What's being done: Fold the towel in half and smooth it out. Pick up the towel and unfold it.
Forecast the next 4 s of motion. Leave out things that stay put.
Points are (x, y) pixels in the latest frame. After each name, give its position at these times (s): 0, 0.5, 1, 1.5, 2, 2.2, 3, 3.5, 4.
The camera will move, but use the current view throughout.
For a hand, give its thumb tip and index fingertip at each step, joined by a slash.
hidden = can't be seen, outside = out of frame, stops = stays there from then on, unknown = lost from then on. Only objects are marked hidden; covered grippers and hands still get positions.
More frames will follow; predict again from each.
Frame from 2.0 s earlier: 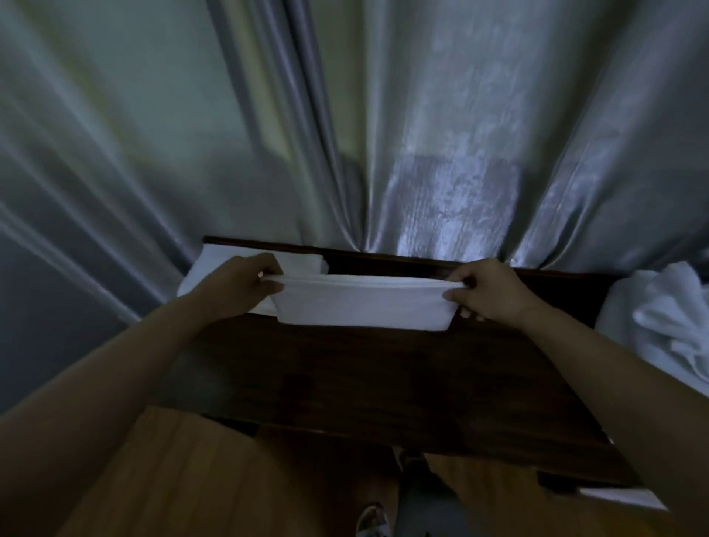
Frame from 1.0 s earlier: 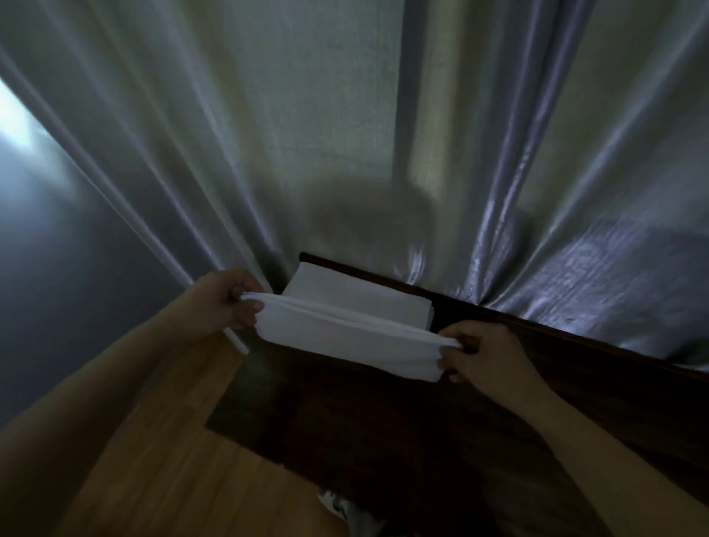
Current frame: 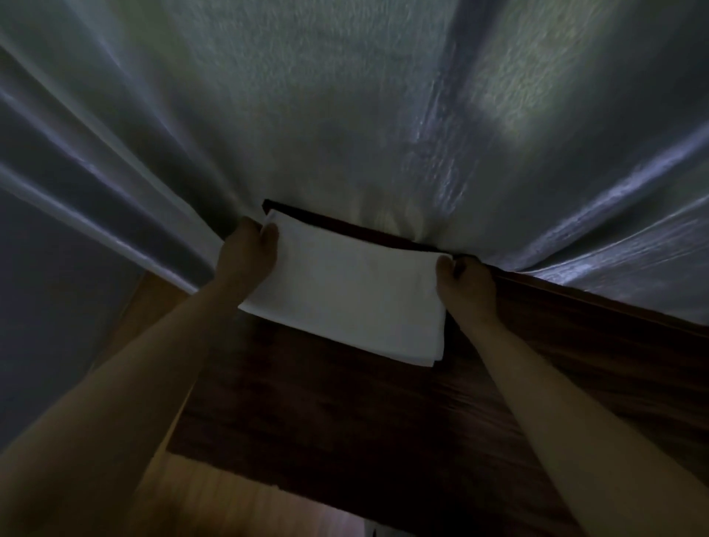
left hand: (270, 223)/(262, 245) (272, 222)/(257, 221) (345, 292)/(330, 240) (361, 279)/(346, 241) (341, 277)/(309, 224) (342, 277)/(309, 225) (523, 310)/(479, 236) outside outside
right hand: (442, 258)/(442, 281) (447, 267)/(459, 262) (353, 304)/(355, 262) (352, 295)/(363, 254) (369, 301)/(375, 259) (369, 300)/(374, 259) (482, 337)/(475, 290) outside outside

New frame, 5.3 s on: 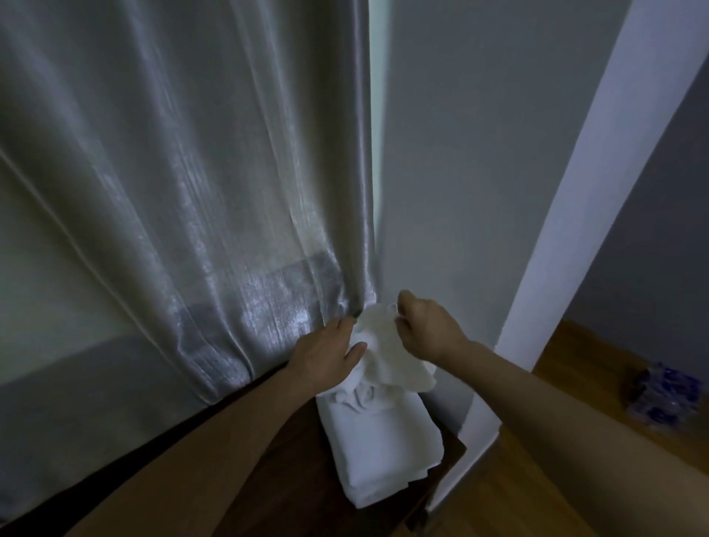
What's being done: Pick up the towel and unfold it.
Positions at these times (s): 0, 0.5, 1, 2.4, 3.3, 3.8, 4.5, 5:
white hand towel: (388, 349) (371, 318) (343, 313) (196, 307) (38, 508) (47, 438) (13, 442) (64, 448)
left hand: (364, 342)/(353, 321) (358, 342)/(345, 331) (323, 271)/(329, 268) (33, 301)/(8, 262) outside outside outside outside
right hand: (401, 317)/(406, 316) (370, 260)/(375, 259) (365, 300)/(369, 261) (209, 333)/(215, 301) outside outside (116, 350)/(129, 352) (96, 250)/(108, 266)

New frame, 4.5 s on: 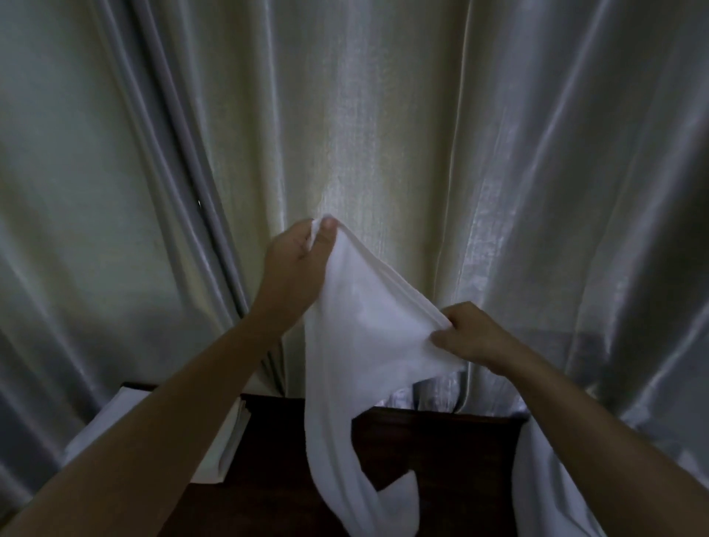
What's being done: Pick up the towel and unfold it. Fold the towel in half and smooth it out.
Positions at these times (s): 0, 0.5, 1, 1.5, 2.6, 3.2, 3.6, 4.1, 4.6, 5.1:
white hand towel: (354, 360) (366, 381) (379, 260) (377, 341) outside (368, 525) (369, 525) (369, 517) (368, 510) (370, 480)
left hand: (328, 219)/(321, 258) (291, 250)/(282, 273) (285, 99)/(275, 128) (284, 216)/(280, 234) outside (309, 431)/(301, 448) (312, 429)/(307, 431) (316, 423)/(306, 432) (312, 422)/(308, 424) (305, 409)/(302, 408)
right hand: (436, 337)/(438, 343) (459, 262)/(453, 275) (509, 91)/(502, 120) (513, 221)/(498, 235) outside (436, 439)/(433, 452) (432, 444)/(434, 455) (429, 443)/(433, 447) (428, 431)/(428, 432) (444, 420)/(444, 413)

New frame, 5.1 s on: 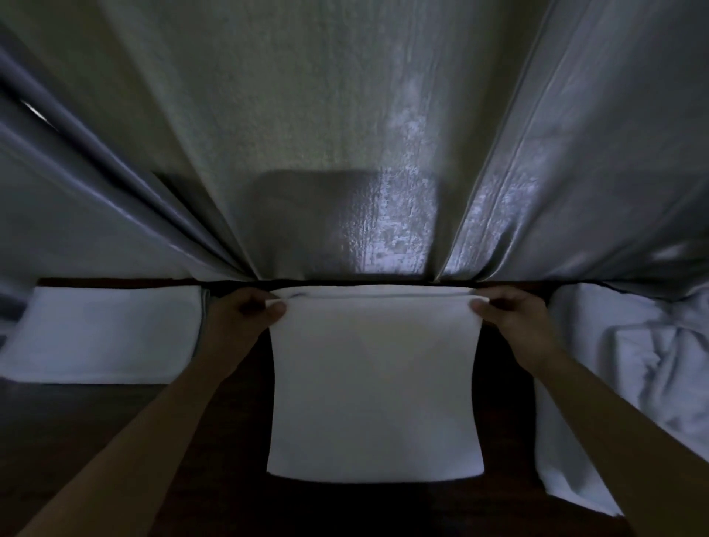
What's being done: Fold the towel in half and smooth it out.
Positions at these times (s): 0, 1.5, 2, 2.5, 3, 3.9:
white hand towel: (376, 384) (378, 341) (384, 355) (380, 485) (377, 500) (369, 423)
left hand: (282, 307)/(277, 307) (236, 269)/(227, 277) (219, 335)/(206, 338) outside outside (271, 381)/(271, 385)
right hand: (469, 303)/(472, 297) (524, 270)/(527, 260) (548, 312)/(547, 307) outside outside (466, 384)/(463, 383)

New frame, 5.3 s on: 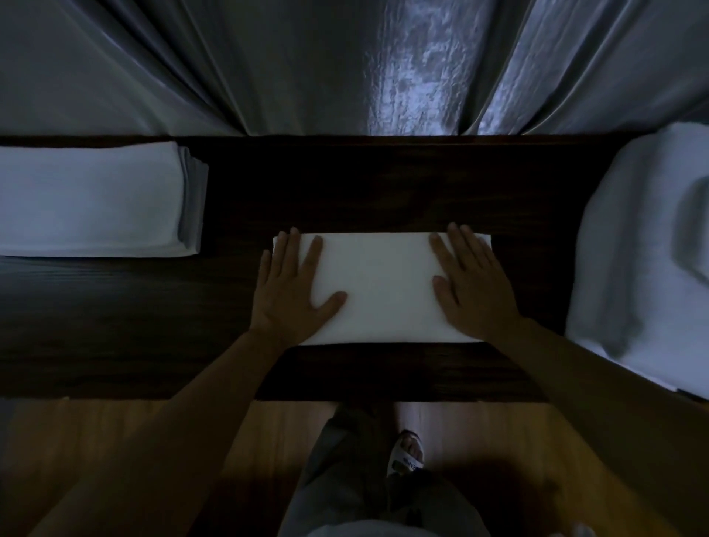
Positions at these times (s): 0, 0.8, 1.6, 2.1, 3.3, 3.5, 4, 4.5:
left hand: (343, 294)/(314, 239) (395, 314)/(384, 265) (390, 307)/(386, 254) (389, 306)/(385, 253) (297, 266)/(298, 250) (291, 276)/(292, 264) (287, 273)/(269, 266) (374, 348)/(373, 330)
right hand: (437, 275)/(440, 235) (439, 284)/(443, 250) (465, 328)/(459, 326) (474, 321)/(464, 313) (371, 297)/(364, 253) (368, 304)/(364, 255) (369, 311)/(363, 254) (370, 300)/(363, 255)

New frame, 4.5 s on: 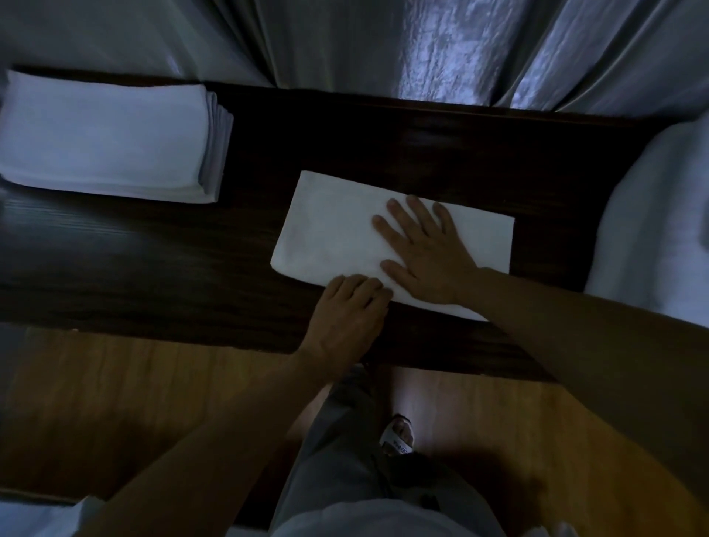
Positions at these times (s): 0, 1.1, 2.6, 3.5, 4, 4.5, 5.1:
white hand towel: (393, 244) (394, 250) (15, 157) (62, 105) (50, 99) (29, 96) (29, 96)
left hand: (384, 309)/(385, 293) (330, 201)/(329, 182) outside outside/(5, 69) outside (19, 106)/outside (76, 171)/(81, 92)
right hand: (384, 264)/(381, 219) (482, 238)/(493, 228) (218, 120)/(234, 98) (176, 83)/(196, 88) (186, 115)/(201, 124) (155, 118)/(180, 92) (101, 166)/(114, 105)

